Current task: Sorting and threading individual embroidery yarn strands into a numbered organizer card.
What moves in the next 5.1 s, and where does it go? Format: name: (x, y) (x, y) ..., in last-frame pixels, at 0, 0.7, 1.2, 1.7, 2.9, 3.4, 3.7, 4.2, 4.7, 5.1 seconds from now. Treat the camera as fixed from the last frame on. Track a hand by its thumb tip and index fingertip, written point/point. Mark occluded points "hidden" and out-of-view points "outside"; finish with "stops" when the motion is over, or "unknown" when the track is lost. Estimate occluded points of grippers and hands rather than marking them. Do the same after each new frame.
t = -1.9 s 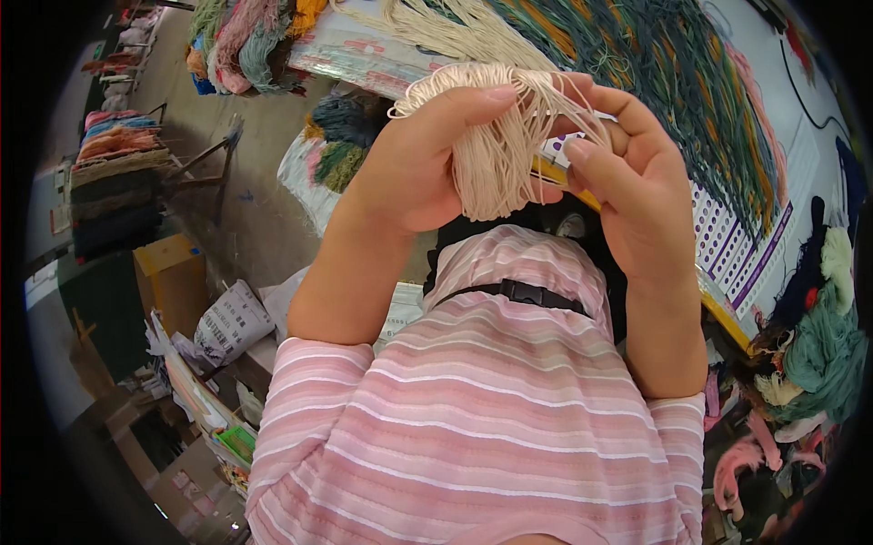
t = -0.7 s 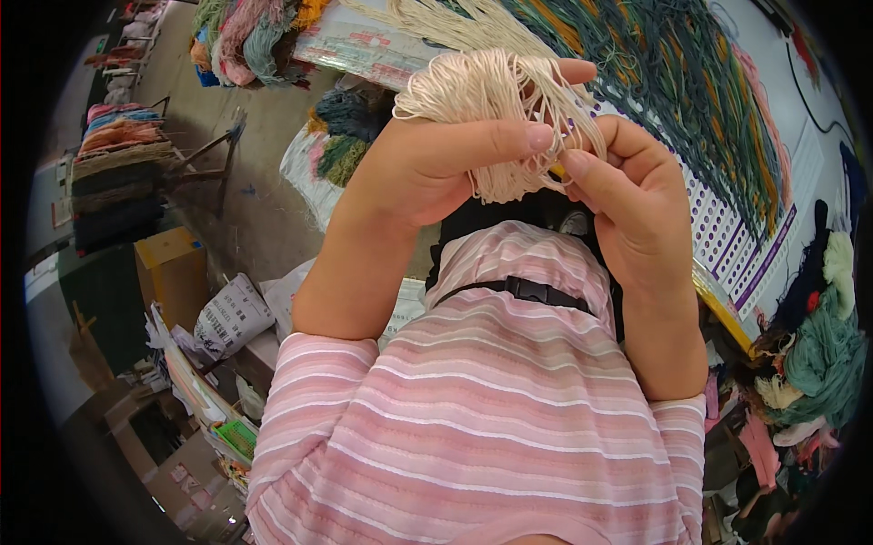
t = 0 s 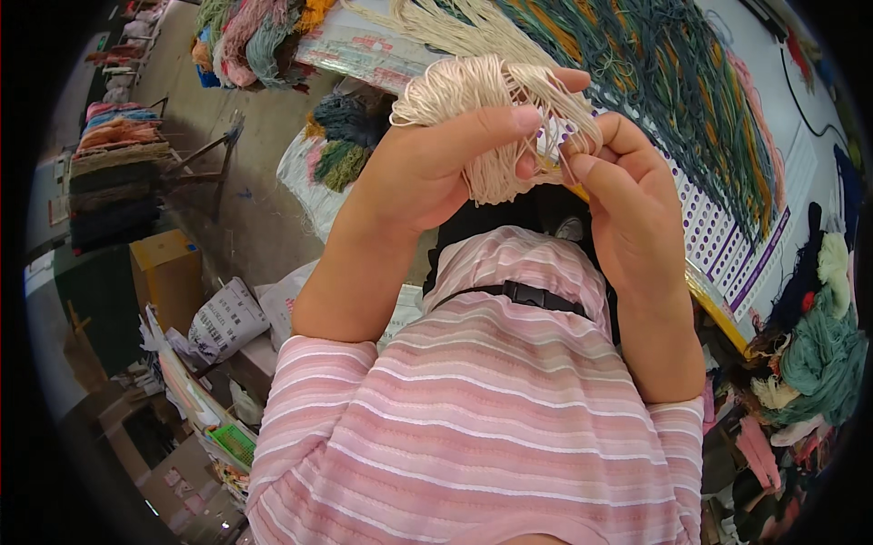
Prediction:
large cream yarn bundle: (480, 102) (481, 106) (481, 99) (485, 89) (292, 144) (507, 86) (525, 99) (524, 95) (538, 81) (554, 79)
small bunch of cream yarn strands: (581, 120) (573, 125) (584, 121) (584, 108) (796, 403) (718, 192) (712, 186) (706, 179) (622, 126) (629, 134)
left hand: (532, 110)/(572, 83) (514, 90)/(585, 87) (524, 92)/(587, 86) (535, 101)/(570, 72) (174, 118)/(172, 123) (592, 116)/(598, 115) (606, 125)/(608, 127) (602, 117)/(598, 123) (562, 49)/(577, 57) (600, 94)/(586, 93)
right hand: (580, 160)/(577, 148) (565, 164)/(530, 148) (573, 167)/(565, 158) (572, 142)/(569, 138) unknown

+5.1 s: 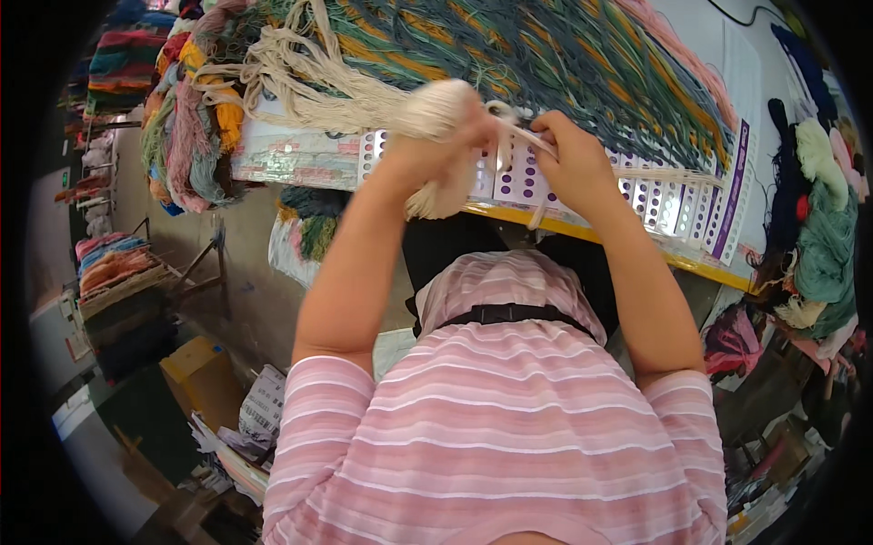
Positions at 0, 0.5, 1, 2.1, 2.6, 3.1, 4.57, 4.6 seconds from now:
large cream yarn bundle: (434, 120) (287, 111) (398, 191) (356, 182) (365, 171) (375, 159) (380, 194) (381, 194)
small bunch of cream yarn strands: (529, 136) (412, 111) (377, 122) hidden hidden hidden hidden hidden
small bunch of cream yarn strands: hidden hidden hidden (439, 225) (449, 214) (457, 197) (456, 171) (457, 171)
left hand: (482, 114)/(472, 116) (265, 26)/(274, 25) (401, 142)/(473, 129) (413, 192)/(438, 148) (427, 185)/(446, 131) (427, 160)/(454, 113) (378, 158)/(458, 135) (384, 163)/(460, 136)
right hand: (538, 146)/(541, 131) (532, 145)/(536, 129) (469, 187)/(450, 193) (465, 211)/(438, 218) (463, 212)/(448, 215) (468, 195)/(459, 194) (437, 221)/(436, 207) (437, 221)/(437, 209)

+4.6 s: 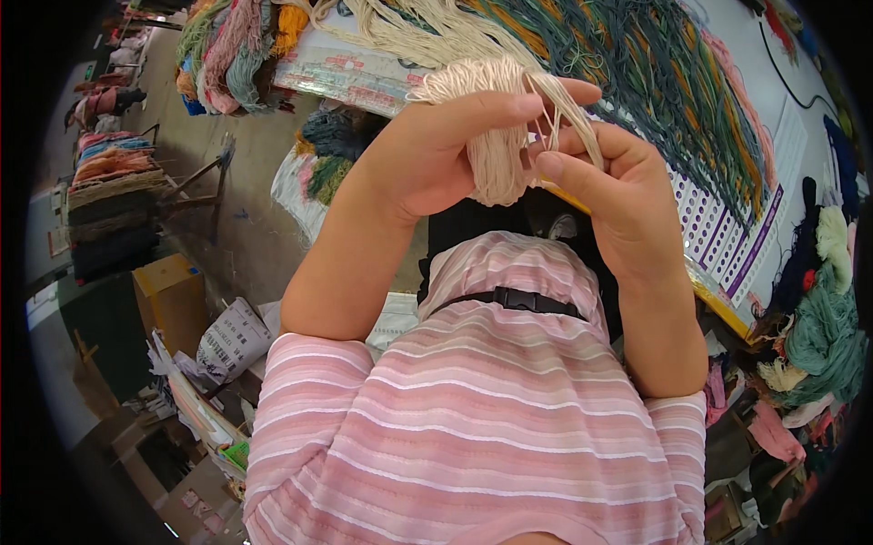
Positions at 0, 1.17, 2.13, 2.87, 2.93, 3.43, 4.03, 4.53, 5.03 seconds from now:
large cream yarn bundle: (488, 116) (491, 97) (479, 96) (479, 125) (478, 126) (303, 157) (276, 125) (502, 106) (512, 92)
small bunch of cream yarn strands: (578, 120) (582, 118) (574, 125) (579, 117) (578, 118) (709, 243) (774, 333) (706, 185) (693, 179)
left hand: (520, 81)/(580, 94) (538, 101)/(585, 99) (547, 123)/(583, 103) (505, 77)/(572, 75) (505, 79)/(571, 76) (202, 129)/(193, 156) (296, 58)/(328, 27) (597, 132)/(597, 131) (582, 101)/(578, 106)
right hand: (545, 160)/(540, 151) (560, 162)/(562, 160) (563, 171)/(544, 157) (538, 158)/(543, 142) (541, 159)/(546, 144) (828, 292)/(823, 286) (835, 304)/(834, 278) (613, 132)/(613, 136) (616, 151)/(615, 136)

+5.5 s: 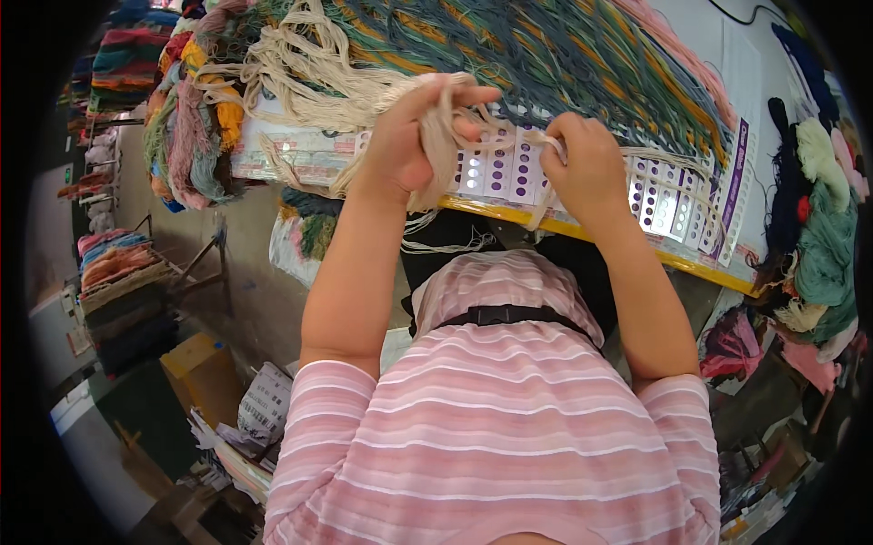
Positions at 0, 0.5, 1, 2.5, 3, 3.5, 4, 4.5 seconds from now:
large cream yarn bundle: (430, 129) (362, 120) (339, 140) (346, 199) (354, 188) (356, 186) (361, 183) (358, 205)
small bunch of cream yarn strands: (532, 138) (469, 112) (439, 106) (439, 106) hidden hidden hidden hidden
left hand: (438, 87)/(468, 82) (381, 58)/(380, 79) (322, 51)/(351, 39) (398, 214)/(404, 130) (408, 207)/(418, 131) (410, 200)/(430, 132) (418, 202)/(433, 131) (354, 161)/(427, 128)
right hand: (553, 141)/(556, 127) (557, 150)/(554, 123) (540, 145)/(544, 123) (449, 224)/(428, 231) (442, 232)/(438, 234) (457, 229)/(450, 230) (471, 222)/(461, 225) (459, 229)/(443, 197)

